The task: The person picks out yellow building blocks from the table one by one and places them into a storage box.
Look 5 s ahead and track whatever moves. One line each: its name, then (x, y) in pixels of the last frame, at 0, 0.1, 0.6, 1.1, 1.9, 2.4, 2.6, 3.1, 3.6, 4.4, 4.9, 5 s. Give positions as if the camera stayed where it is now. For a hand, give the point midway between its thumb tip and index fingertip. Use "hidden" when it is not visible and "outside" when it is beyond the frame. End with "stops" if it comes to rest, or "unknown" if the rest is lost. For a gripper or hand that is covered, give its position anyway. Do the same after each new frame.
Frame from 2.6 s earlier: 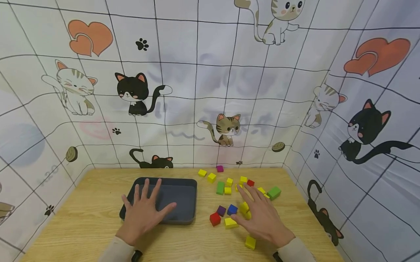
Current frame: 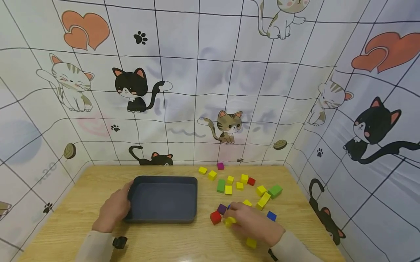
yellow rectangular block: (230, 221) (229, 221) (226, 219) (210, 201) (181, 191) stops
right hand: (231, 226) (231, 225) (228, 223) (212, 204) (182, 194) (179, 192) (180, 186) (192, 171) (198, 172) stops

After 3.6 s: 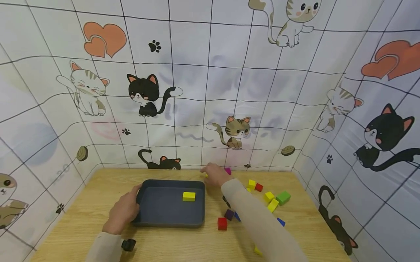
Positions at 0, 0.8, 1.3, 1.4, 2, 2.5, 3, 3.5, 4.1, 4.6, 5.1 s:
yellow cube block: hidden (207, 178) (206, 177) (206, 177) (197, 190) (196, 196) stops
right hand: (205, 176) (208, 181) (207, 179) (206, 179) (197, 192) (197, 197) (196, 198) (198, 189) (214, 179) (219, 181) (220, 183)

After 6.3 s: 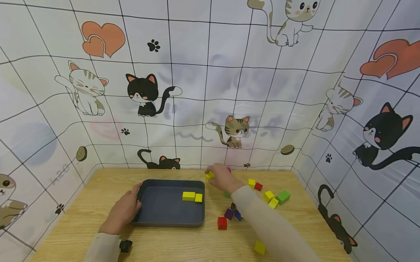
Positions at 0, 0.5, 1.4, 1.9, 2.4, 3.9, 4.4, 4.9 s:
yellow cube block: (209, 175) (197, 177) (177, 188) (163, 197) stops
right hand: (209, 178) (197, 180) (177, 190) (164, 197) (161, 200) (217, 182) (233, 183) (237, 184)

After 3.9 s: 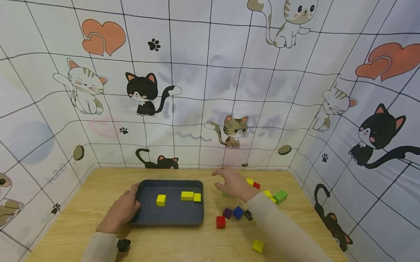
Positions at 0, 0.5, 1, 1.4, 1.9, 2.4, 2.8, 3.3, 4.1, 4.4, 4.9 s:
small yellow cube block: (235, 183) (235, 183) (235, 182) (235, 183) (234, 184) (230, 180) (221, 180) (208, 181) (187, 184) (180, 188) (170, 196)
right hand: (216, 181) (231, 183) (235, 184) (235, 185) (233, 184) (230, 181) (221, 182) (208, 183) (187, 186) (179, 191) (170, 197)

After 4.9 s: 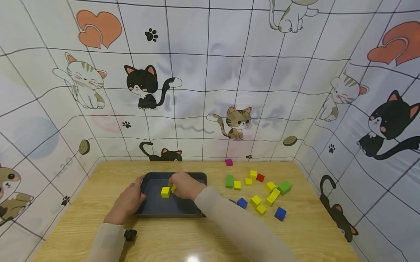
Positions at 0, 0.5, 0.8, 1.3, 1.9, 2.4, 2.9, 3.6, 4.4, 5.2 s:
yellow cube block: (237, 185) (237, 185) (237, 185) (237, 185) (237, 185) (237, 185) (237, 184) (237, 185) (236, 184) (215, 190)
right hand: (174, 190) (176, 189) (179, 188) (193, 184) (222, 181) (236, 184) (237, 186) (238, 186) (237, 185) (215, 191)

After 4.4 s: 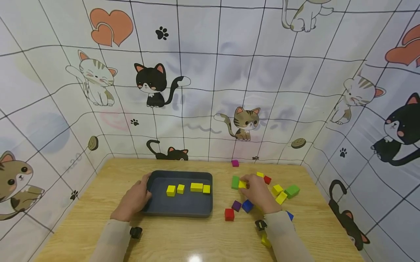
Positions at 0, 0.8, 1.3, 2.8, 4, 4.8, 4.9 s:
yellow cube block: (242, 185) (221, 190) (197, 199) (186, 203) stops
right hand: (243, 186) (221, 192) (197, 201) (224, 203) (262, 241) (260, 240) (258, 239)

